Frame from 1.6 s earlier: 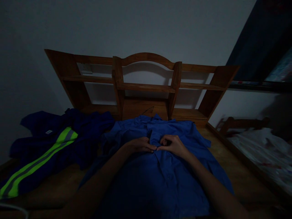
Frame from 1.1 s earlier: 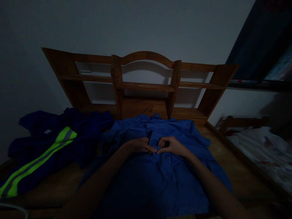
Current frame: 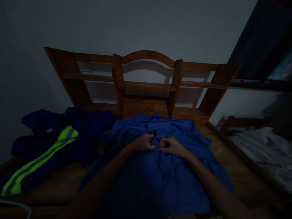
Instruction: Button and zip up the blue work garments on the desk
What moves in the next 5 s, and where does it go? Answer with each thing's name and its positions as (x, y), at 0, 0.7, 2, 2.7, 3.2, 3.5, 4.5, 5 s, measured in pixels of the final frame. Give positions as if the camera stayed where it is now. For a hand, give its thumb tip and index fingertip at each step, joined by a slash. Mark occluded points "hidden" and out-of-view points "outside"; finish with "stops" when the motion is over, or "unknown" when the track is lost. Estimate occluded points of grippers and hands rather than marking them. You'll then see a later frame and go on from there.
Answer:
left hand: (156, 148)/(153, 144) (157, 148)/(151, 142) (163, 144)/(162, 144) (162, 147)/(159, 147) (156, 156)/(158, 154) (158, 160)/(156, 158) (160, 156)/(159, 154) (160, 157)/(159, 153)
right hand: (159, 150)/(161, 147) (158, 148)/(160, 147) (170, 130)/(171, 131) (163, 138)/(166, 134) (160, 162)/(167, 155) (163, 166)/(168, 160) (165, 161)/(167, 159) (164, 159)/(167, 157)

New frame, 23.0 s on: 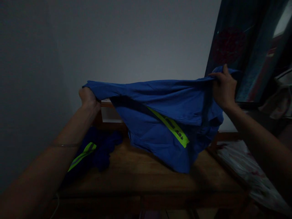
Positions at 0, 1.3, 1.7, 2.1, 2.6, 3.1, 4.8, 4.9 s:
blue button-up work shirt: (169, 119) (155, 175) (153, 176) (150, 177) (142, 182) (142, 182) (120, 161) (118, 154)
left hand: (94, 88)/(95, 85) (131, 152)/(126, 151) unknown

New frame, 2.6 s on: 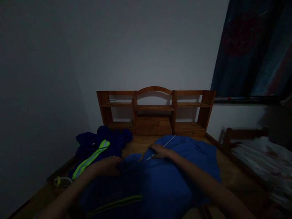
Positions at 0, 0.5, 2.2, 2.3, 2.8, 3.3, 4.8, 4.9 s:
blue button-up work shirt: (155, 176) (156, 176) (146, 147) (140, 144) (152, 145) (151, 144) hidden hidden
left hand: (119, 173)/(123, 171) (124, 155)/(118, 158) unknown
right hand: (153, 159)/(149, 147) (147, 161)/(143, 151) (166, 85)/(163, 81) (176, 71)/(175, 72) (180, 78)/(183, 77) (176, 55)/(184, 58) unknown

